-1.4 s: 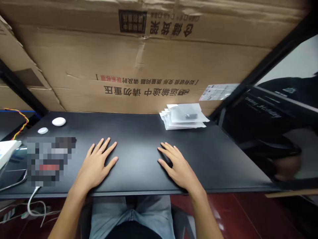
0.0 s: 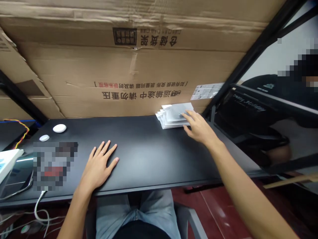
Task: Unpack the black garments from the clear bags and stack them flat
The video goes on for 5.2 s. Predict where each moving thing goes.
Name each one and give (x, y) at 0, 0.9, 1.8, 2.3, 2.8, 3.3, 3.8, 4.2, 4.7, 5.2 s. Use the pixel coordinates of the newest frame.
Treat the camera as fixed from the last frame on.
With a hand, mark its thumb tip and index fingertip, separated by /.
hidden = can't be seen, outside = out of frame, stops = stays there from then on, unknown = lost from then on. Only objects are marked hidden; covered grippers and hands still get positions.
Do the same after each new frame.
frosted clear plastic bag: (179, 112) (146, 140) (131, 144) (138, 142) (138, 142) (138, 140) (134, 141) (122, 137) (112, 131) (101, 124)
black garment: hidden hidden hidden hidden hidden (139, 147) (133, 153) (135, 170) (147, 153) (147, 153)
left hand: (117, 157)/(117, 144) (130, 160)/(132, 142) (151, 155)/(151, 155) (128, 153)/(127, 154) (127, 154)/(127, 151) (130, 145)/(130, 147) (122, 145)/(119, 140) (104, 139)/(106, 134) (125, 132)/(123, 126) (115, 128)/(114, 121)
right hand: (185, 124)/(181, 113) (156, 148)/(149, 147) unknown

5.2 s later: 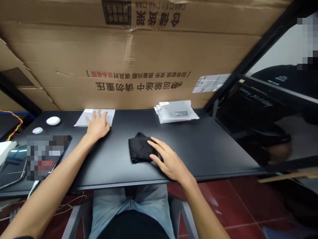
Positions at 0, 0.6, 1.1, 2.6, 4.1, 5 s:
frosted clear plastic bag: (176, 110) (176, 110) (176, 110) (176, 110) (174, 109) (135, 143)
black garment: (142, 148) (141, 147) (130, 148) (128, 164) (128, 170) (128, 170)
left hand: (111, 121)/(110, 114) (132, 149)/(135, 146) (111, 154)/(114, 143) (110, 152)/(113, 145) (112, 155)/(113, 143) (125, 151)/(130, 152)
right hand: (153, 154)/(148, 142) (154, 154)/(150, 153) (153, 152)/(154, 157) (161, 151)/(156, 147) (184, 116)/(181, 108) (160, 150)/(154, 149)

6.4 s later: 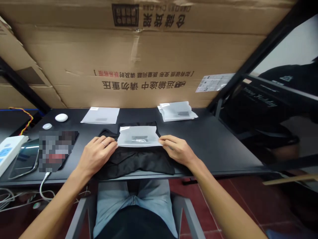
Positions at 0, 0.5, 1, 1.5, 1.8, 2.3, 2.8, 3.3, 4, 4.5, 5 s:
frosted clear plastic bag: (139, 136) (139, 135) (139, 135) (137, 132) (129, 120) (101, 114) (102, 116) stops
black garment: hidden (138, 140) (136, 141) (135, 141) (133, 145) (146, 141) (149, 140) (151, 139) (140, 138) (125, 137) (129, 139)
left hand: (116, 146)/(117, 146) (128, 137)/(128, 139) (133, 140)/(129, 137) (129, 132)/(123, 137) (115, 118)/(111, 122) (89, 115)/(85, 113) (148, 143)/(145, 137) (148, 143)/(147, 140) (138, 148)/(136, 140) (102, 138)/(100, 138) (103, 139)/(105, 129)
right hand: (162, 143)/(159, 145) (162, 145)/(156, 142) (143, 147)/(135, 141) (146, 139)/(138, 137) (146, 147)/(135, 146) (159, 135)/(151, 137) (167, 141)/(157, 143) (161, 146)/(159, 145) (161, 146)/(157, 146) (160, 148)/(159, 150) (158, 140)/(156, 131)

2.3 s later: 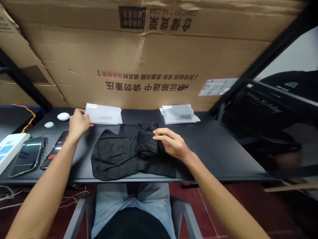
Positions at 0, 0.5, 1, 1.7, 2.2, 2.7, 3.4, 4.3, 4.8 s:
black garment: (150, 144) (152, 143) (154, 142) (142, 141) (128, 139) (131, 141) (134, 159) (135, 149) (138, 151)
left hand: (91, 115)/(87, 113) (150, 146)/(147, 139) (149, 145)/(149, 143) (139, 150)/(138, 142) (104, 138)/(102, 139) (104, 140)/(106, 130) (96, 177)/(99, 177) (120, 120)/(121, 116) (119, 158)/(115, 137)
right hand: (161, 138)/(153, 139) (169, 144)/(159, 146) (162, 149)/(161, 148) (162, 149)/(159, 148) (162, 151)/(161, 152) (160, 143)/(158, 133) (176, 172)/(169, 173) (157, 119)/(156, 118) (152, 168)/(151, 141)

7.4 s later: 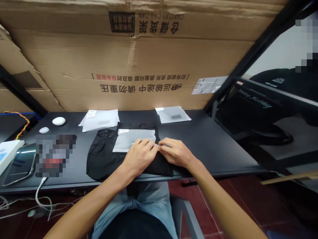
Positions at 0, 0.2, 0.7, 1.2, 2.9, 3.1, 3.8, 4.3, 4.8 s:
frosted clear plastic bag: (134, 140) (138, 139) (137, 140) (140, 138) (102, 117) stops
black garment: hidden hidden hidden (141, 143) (146, 144) (146, 143) (154, 142) (149, 138) (136, 139)
left hand: (153, 148)/(153, 151) (140, 149)/(139, 153) (119, 153)/(119, 150) (130, 138)/(129, 140) (87, 118)/(87, 116) (87, 119)/(84, 114) (153, 147)/(153, 139) (141, 139)/(143, 139) (124, 147)/(121, 143)
right hand: (161, 148)/(159, 152) (161, 147)/(160, 151) (160, 146)/(160, 150) (157, 150)/(152, 144) (158, 140)/(148, 141) (163, 140)/(152, 141) (165, 140)/(158, 138) (159, 144)/(156, 139) (158, 145)/(154, 144)

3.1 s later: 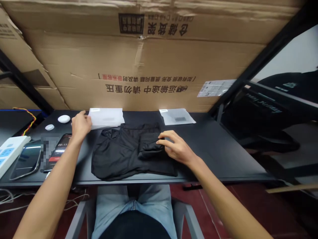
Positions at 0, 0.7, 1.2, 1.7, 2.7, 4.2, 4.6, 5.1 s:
black garment: (151, 145) (158, 144) (153, 140) (140, 140) (131, 138) (137, 152) (138, 149) (137, 148)
left hand: (92, 118)/(89, 113) (157, 149)/(157, 140) (146, 141)/(147, 140) (128, 147)/(125, 143) (102, 136)/(102, 129) (123, 134)/(125, 133) (125, 133)/(125, 124) (121, 156)/(117, 137)
right hand: (167, 142)/(157, 143) (169, 142)/(163, 140) (163, 146)/(160, 141) (162, 147)/(158, 145) (160, 140)/(158, 134) (162, 132)/(160, 132) (153, 134)/(151, 125) (156, 156)/(153, 141)

